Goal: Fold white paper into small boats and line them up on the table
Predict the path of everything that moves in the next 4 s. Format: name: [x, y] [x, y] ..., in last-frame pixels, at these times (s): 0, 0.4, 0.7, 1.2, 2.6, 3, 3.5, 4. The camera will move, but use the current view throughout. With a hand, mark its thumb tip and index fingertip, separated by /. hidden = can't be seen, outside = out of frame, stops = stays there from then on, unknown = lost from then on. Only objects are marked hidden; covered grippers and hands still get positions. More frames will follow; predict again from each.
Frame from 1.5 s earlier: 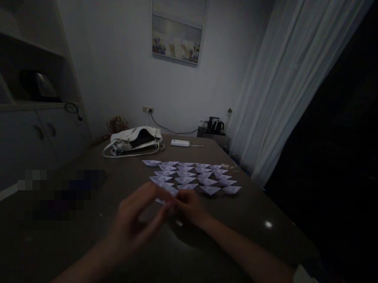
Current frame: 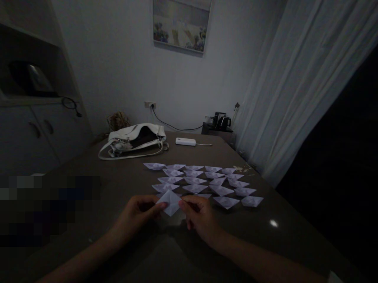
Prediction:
folded white paper: [169, 203] [171, 201] [172, 202] [173, 203] [174, 203] [175, 201] [174, 202] [168, 215]
left hand: [171, 204]/[165, 214] [172, 206]/[173, 211] [169, 208]/[171, 203] [169, 210]/[170, 216] [170, 206]/[173, 203] [169, 206]/[171, 198] [171, 205]/[169, 204] [176, 210]/[169, 221]
right hand: [178, 201]/[180, 213] [179, 201]/[175, 204] [179, 205]/[175, 203] [177, 206]/[179, 211] [178, 203]/[181, 201] [180, 201]/[182, 198] [179, 203]/[181, 200] [173, 212]/[172, 209]

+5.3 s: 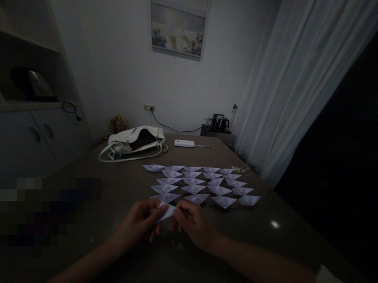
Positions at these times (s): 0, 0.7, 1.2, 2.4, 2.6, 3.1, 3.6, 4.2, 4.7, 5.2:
folded white paper: [167, 211] [166, 217] [166, 218] [170, 212] [172, 210] [176, 210] [176, 209] [169, 229] [168, 229] [177, 240]
left hand: [173, 205]/[164, 220] [175, 210]/[169, 225] [179, 228]/[173, 236] [175, 215]/[168, 229] [175, 210]/[169, 227] [173, 210]/[165, 230] [172, 210]/[164, 229] [177, 219]/[176, 241] [173, 212]/[172, 234] [172, 232]/[170, 241]
right hand: [173, 210]/[174, 222] [172, 210]/[176, 231] [172, 214]/[177, 234] [171, 214]/[173, 230] [172, 211]/[174, 228] [174, 206]/[181, 232] [182, 196]/[187, 230] [177, 206]/[185, 239] [180, 204]/[181, 231] [174, 216]/[182, 230]

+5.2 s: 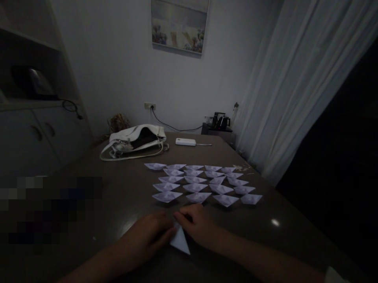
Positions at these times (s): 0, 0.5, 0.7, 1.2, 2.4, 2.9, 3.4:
left hand: [174, 230]/[171, 240] [171, 238]/[175, 244] stops
right hand: [175, 214]/[183, 228] [182, 223]/[186, 223] [182, 228]/[186, 225] [184, 250]/[188, 241] [183, 223]/[183, 223] [183, 223]/[184, 222] [181, 239]/[182, 236]

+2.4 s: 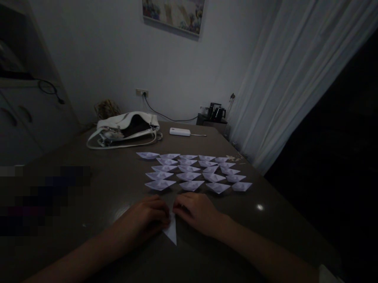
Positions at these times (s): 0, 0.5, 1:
right hand: [176, 209]/[176, 209] [177, 209]/[177, 209] [174, 224]/[175, 221]

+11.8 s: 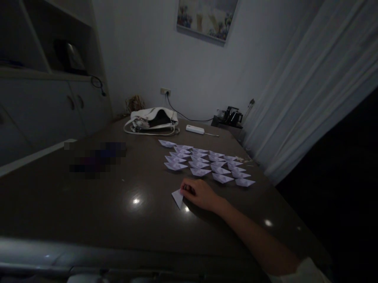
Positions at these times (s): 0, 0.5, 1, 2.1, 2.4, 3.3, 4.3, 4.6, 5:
folded white paper: [178, 197] [178, 194] hidden [186, 177] [181, 176] stops

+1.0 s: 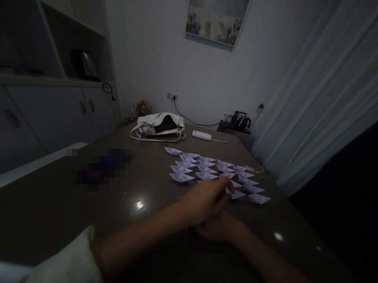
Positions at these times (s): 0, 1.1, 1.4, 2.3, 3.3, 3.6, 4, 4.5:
left hand: [226, 200]/[234, 198] [184, 179]/[183, 181] [191, 198]/[188, 188] [190, 193]/[190, 189] [188, 193]/[190, 189] [187, 191]/[189, 189] [187, 189]/[189, 188] [186, 186]/[188, 185]

